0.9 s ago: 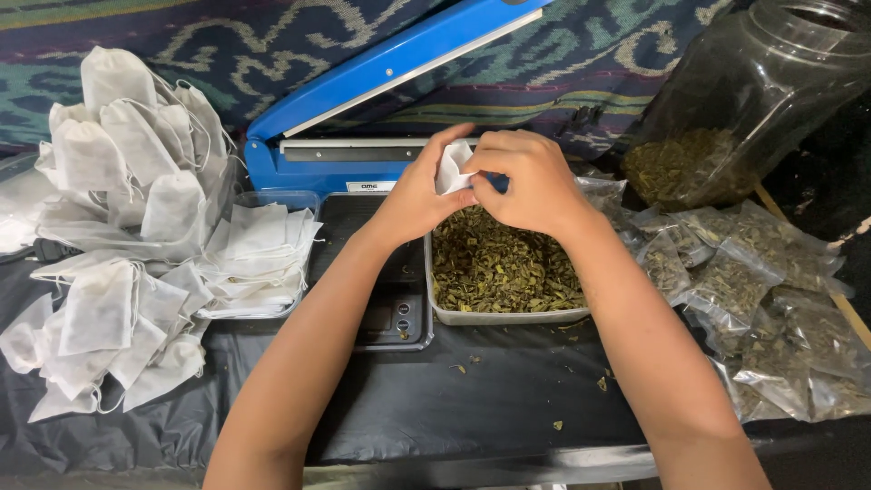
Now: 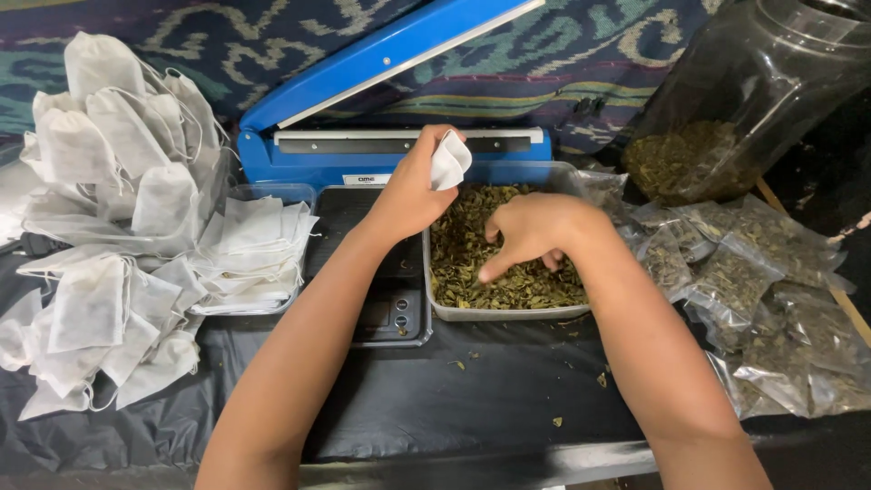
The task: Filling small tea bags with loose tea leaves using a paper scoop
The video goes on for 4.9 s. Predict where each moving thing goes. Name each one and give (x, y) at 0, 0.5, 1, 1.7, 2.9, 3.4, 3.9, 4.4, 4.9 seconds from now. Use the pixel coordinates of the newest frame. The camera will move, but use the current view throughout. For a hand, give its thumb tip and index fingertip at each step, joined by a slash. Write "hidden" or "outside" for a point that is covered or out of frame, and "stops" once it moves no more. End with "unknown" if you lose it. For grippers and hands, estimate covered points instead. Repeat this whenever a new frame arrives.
small white tea bag: (449, 162) (451, 164) (454, 165) (462, 178) (468, 183) (447, 156) (453, 157) (465, 172) (471, 186)
left hand: (452, 184)/(461, 139) (450, 188)/(464, 140) (455, 191)/(472, 143) (458, 199)/(473, 167) (473, 206)/(482, 167) (457, 189)/(469, 143) (457, 194)/(465, 148) (467, 197)/(474, 163) (470, 206)/(486, 177)
right hand: (485, 276)/(503, 240) (508, 262)/(485, 246) (477, 278)/(476, 239) (500, 189)/(500, 187) (510, 174)/(488, 136) (509, 213)/(505, 201) (500, 265)/(500, 247) (511, 189)/(512, 175) (495, 178)/(493, 169)

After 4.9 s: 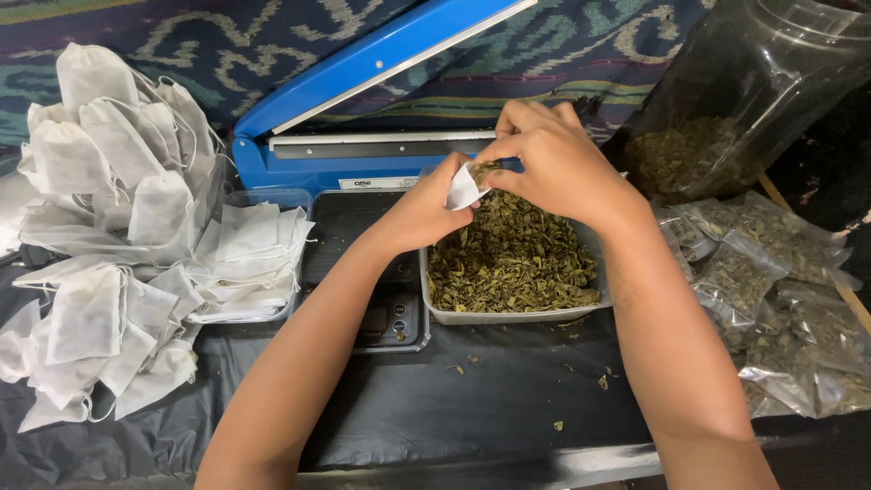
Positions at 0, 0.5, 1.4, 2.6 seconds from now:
right hand: (487, 179)/(485, 170) (509, 214)/(499, 200) (505, 211)/(500, 199) (512, 279)/(510, 255)

